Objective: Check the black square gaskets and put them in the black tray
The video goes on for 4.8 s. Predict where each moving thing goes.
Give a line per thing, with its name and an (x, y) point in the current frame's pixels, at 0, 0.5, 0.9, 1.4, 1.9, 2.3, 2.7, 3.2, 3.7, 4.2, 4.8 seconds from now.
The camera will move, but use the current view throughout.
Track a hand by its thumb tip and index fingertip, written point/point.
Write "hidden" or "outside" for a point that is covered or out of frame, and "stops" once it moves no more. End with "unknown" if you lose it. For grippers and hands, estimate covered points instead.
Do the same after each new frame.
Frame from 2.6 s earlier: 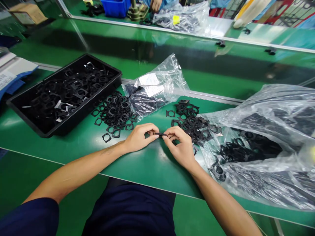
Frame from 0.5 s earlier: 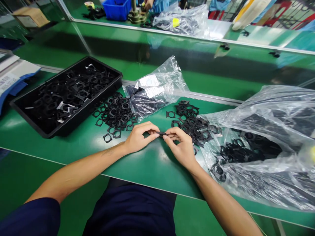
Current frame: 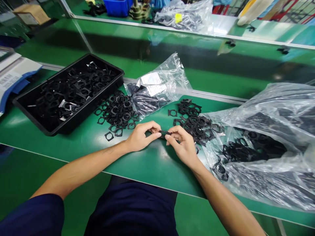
left hand: (162, 133)/(159, 133) (161, 134)/(160, 132) (160, 131)/(160, 127) (156, 128)/(163, 126) (157, 129)/(160, 129) (159, 132)/(161, 129) (162, 132)/(159, 130) stops
right hand: (164, 134)/(168, 135) (167, 129)/(167, 130) (165, 131)/(166, 134) (168, 128)/(169, 135) (164, 136)/(161, 130) (164, 134)/(162, 133) (164, 135)/(161, 135) stops

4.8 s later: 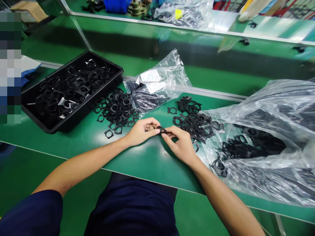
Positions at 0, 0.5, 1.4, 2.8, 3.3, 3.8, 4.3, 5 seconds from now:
right hand: (163, 133)/(161, 134) (163, 133)/(161, 134) (163, 131)/(164, 131) (163, 131)/(163, 132) (164, 131)/(163, 131) (168, 131)/(167, 131) (166, 131)/(167, 131) (164, 130)/(167, 128)

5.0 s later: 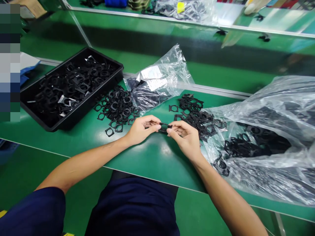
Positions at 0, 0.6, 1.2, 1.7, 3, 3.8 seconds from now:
left hand: (163, 126)/(160, 125) (165, 130)/(162, 130) (166, 127)/(159, 127) (167, 131)/(161, 128) (160, 131)/(155, 127) (165, 129)/(161, 125)
right hand: (166, 128)/(168, 127) (166, 129)/(170, 128) (168, 128)/(170, 127) (171, 127)/(166, 126) (164, 136)/(163, 135) (166, 129)/(163, 131)

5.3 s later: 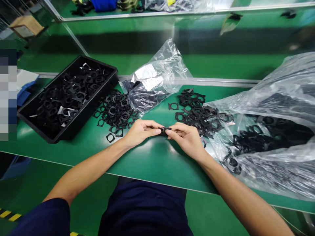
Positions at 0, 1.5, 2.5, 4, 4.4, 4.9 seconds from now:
left hand: (163, 131)/(163, 128) (163, 131)/(160, 128) (161, 130)/(155, 126) (163, 130)/(161, 127) stops
right hand: (165, 130)/(166, 134) (164, 131)/(165, 129) (166, 132)/(167, 128) (166, 127)/(170, 125) (166, 127)/(169, 126) (165, 127)/(169, 128)

